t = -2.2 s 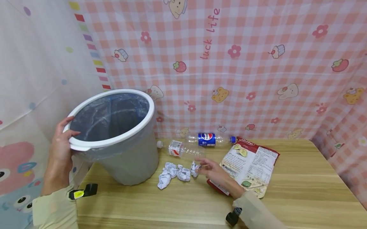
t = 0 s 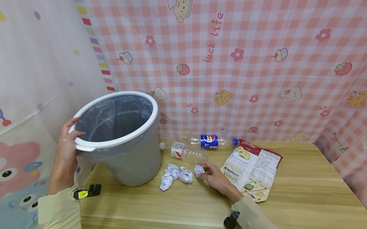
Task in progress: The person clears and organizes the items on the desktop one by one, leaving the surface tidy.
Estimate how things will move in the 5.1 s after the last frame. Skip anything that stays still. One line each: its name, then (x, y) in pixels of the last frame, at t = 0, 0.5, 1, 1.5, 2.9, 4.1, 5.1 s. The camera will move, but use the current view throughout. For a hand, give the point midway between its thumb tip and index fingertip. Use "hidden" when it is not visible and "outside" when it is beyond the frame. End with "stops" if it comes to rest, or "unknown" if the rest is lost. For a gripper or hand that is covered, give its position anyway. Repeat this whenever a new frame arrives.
crumpled white paper ball: (199, 170) (199, 169) (198, 164) (193, 150) (158, 115) (134, 108) (131, 116)
right hand: (196, 167) (196, 166) (195, 160) (190, 146) (157, 114) (133, 107) (132, 106)

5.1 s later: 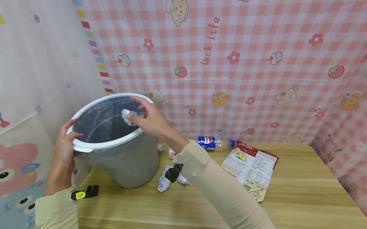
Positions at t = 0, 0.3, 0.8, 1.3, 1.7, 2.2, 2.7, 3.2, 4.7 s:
right hand: (130, 107) (132, 107) (134, 109) (147, 115) (158, 122) (167, 131) (176, 143) (180, 156) (180, 174)

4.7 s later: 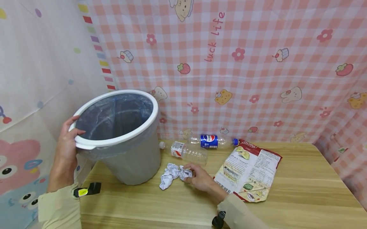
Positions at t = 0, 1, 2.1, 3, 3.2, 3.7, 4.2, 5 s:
crumpled white paper ball: (186, 174) (186, 167) (183, 153) (177, 134) (175, 130) (166, 122) (156, 113) (140, 106)
right hand: (182, 172) (184, 164) (184, 150) (180, 132) (179, 128) (171, 119) (161, 110) (145, 104)

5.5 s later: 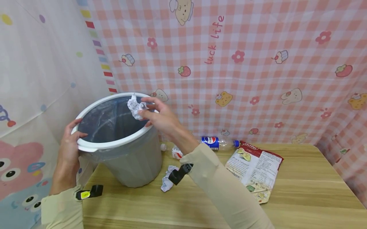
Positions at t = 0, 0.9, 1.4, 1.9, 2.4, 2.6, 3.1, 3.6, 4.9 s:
right hand: (141, 106) (144, 109) (151, 115) (160, 126) (166, 138) (168, 143) (173, 156) (175, 165) (175, 167)

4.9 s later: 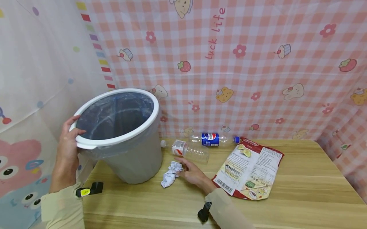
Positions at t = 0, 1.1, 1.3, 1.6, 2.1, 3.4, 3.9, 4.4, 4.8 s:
crumpled white paper ball: (176, 168) (178, 165) (180, 164) (180, 163) (184, 159) (189, 134) (185, 125) (178, 118) (170, 112)
crumpled white paper ball: (168, 179) (168, 180) (168, 178) (170, 178) (175, 174) (177, 177) stops
right hand: (175, 163) (178, 161) (179, 160) (180, 159) (183, 157) (187, 132) (183, 122) (178, 116) (170, 110)

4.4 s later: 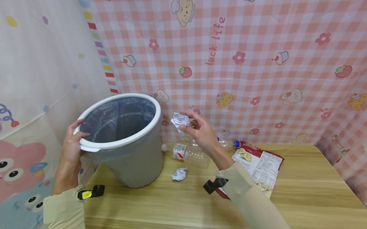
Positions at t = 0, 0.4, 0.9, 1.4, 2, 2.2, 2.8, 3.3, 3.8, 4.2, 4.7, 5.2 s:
crumpled white paper ball: (180, 121) (173, 115) (166, 108) (159, 102) (151, 100) (147, 100) (138, 105) (135, 108) hidden hidden hidden hidden
right hand: (179, 119) (172, 113) (164, 107) (159, 101) (151, 99) (147, 98) (139, 103) (136, 107) (136, 107) (139, 108) (143, 110) (156, 115)

